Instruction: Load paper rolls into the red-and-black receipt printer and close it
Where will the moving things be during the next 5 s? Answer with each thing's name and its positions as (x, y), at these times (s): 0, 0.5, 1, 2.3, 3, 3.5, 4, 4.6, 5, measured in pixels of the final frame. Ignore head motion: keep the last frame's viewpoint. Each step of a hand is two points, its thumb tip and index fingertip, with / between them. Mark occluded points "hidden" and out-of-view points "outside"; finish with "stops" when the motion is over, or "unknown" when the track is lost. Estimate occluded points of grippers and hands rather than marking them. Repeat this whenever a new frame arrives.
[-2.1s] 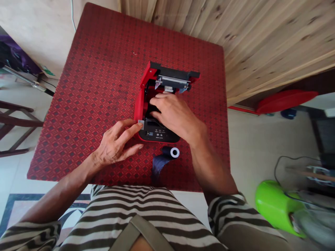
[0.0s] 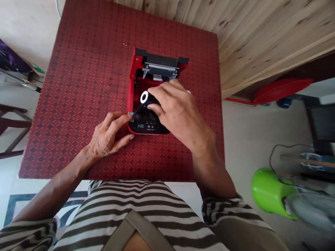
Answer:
red-and-black receipt printer with hinged lid: (154, 95) (154, 95) (154, 95) (153, 102) (154, 103) (149, 104) (149, 105) (149, 105) (149, 101)
left hand: (132, 136)/(131, 115) (133, 136)/(132, 114) (131, 135)/(131, 115) (144, 134)/(150, 106) (140, 141)/(142, 108) (134, 134)/(133, 114) (136, 136)/(133, 115) (138, 133)/(130, 115) (138, 135)/(129, 115)
right hand: (148, 104)/(140, 98) (141, 101)/(140, 106) (151, 118)/(136, 109) (156, 121)/(149, 119) (173, 112)/(171, 104) (169, 110)/(159, 110) (166, 112)/(159, 111) stops

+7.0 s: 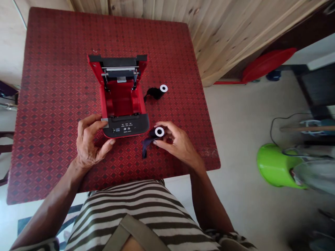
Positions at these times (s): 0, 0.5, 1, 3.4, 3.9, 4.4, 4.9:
red-and-black receipt printer with hinged lid: (122, 100) (122, 100) (122, 100) (122, 100) (125, 104) (124, 109) (125, 108)
dark paper roll with white end: (161, 91) (161, 90) hidden (122, 107) stops
left hand: (116, 139)/(106, 121) (116, 141)/(107, 122) (116, 142)/(107, 121) (100, 92)/(81, 42) (123, 135)/(122, 103) (126, 145)/(124, 110) (119, 141)/(110, 119)
right hand: (154, 139)/(157, 126) (155, 92)/(158, 86) unknown

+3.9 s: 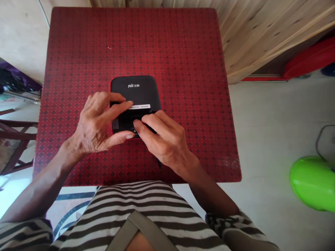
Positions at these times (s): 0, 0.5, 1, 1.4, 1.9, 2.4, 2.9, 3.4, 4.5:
left hand: (132, 138)/(132, 105) (134, 146)/(135, 112) (128, 142)/(120, 120) (126, 142)/(119, 121) (123, 142)/(115, 123) stops
right hand: (140, 126)/(134, 126) (141, 124)/(134, 126) (168, 104)/(164, 98) (152, 111)/(167, 126) (153, 114)/(159, 125) (156, 115)/(150, 117) (158, 113)/(152, 113) (162, 108)/(156, 103) (134, 108)/(130, 104)

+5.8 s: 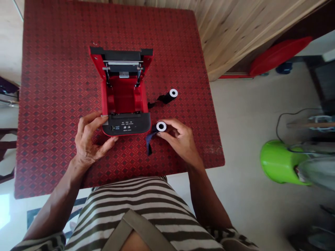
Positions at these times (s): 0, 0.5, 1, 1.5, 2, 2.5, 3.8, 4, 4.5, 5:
red-and-black receipt printer with hinged lid: (124, 94) (124, 94) (124, 94) (124, 94) (125, 96) (126, 101) (125, 104) stops
dark paper roll with white end and bluish tail: (159, 128) (126, 98) (126, 99) (121, 106) (122, 103) stops
left hand: (118, 137)/(107, 116) (119, 138)/(108, 117) (119, 138)/(109, 117) (115, 141)/(103, 115) (119, 72)/(102, 25) (106, 107)/(124, 89) (113, 131)/(122, 105) (111, 135)/(111, 113) (118, 139)/(109, 117) (116, 136)/(107, 118)
right hand: (158, 133)/(158, 125) (127, 102)/(117, 97) (125, 97)/(121, 103) (124, 112)/(110, 107) (129, 116)/(128, 120) (133, 120)/(125, 122) (134, 121)/(131, 104) (158, 115)/(163, 98) (130, 137)/(144, 108) (128, 136)/(142, 107)

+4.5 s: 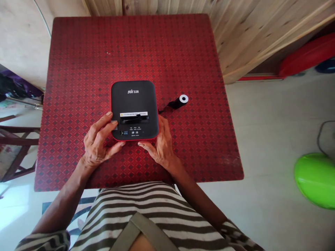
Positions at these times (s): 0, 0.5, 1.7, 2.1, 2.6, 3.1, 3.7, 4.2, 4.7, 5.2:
red-and-black receipt printer with hinged lid: (135, 111) (134, 110) (133, 101) stops
dark paper roll with white end: (180, 101) (180, 101) (180, 101) (180, 101) (180, 101) (180, 101) (180, 101) (180, 101) (177, 136) (133, 108)
dark paper roll with white end and bluish tail: (130, 109) (130, 109) (130, 109) (134, 106) (150, 106) (173, 145) (166, 148) stops
right hand: (137, 142)/(151, 113) (135, 141)/(150, 113) (133, 110)/(130, 112) (135, 104)/(132, 107) (151, 113)/(147, 106) (167, 149)/(169, 143) (165, 154)/(164, 139) (173, 107)/(178, 93) (171, 139)/(163, 106) (137, 109)/(132, 108)

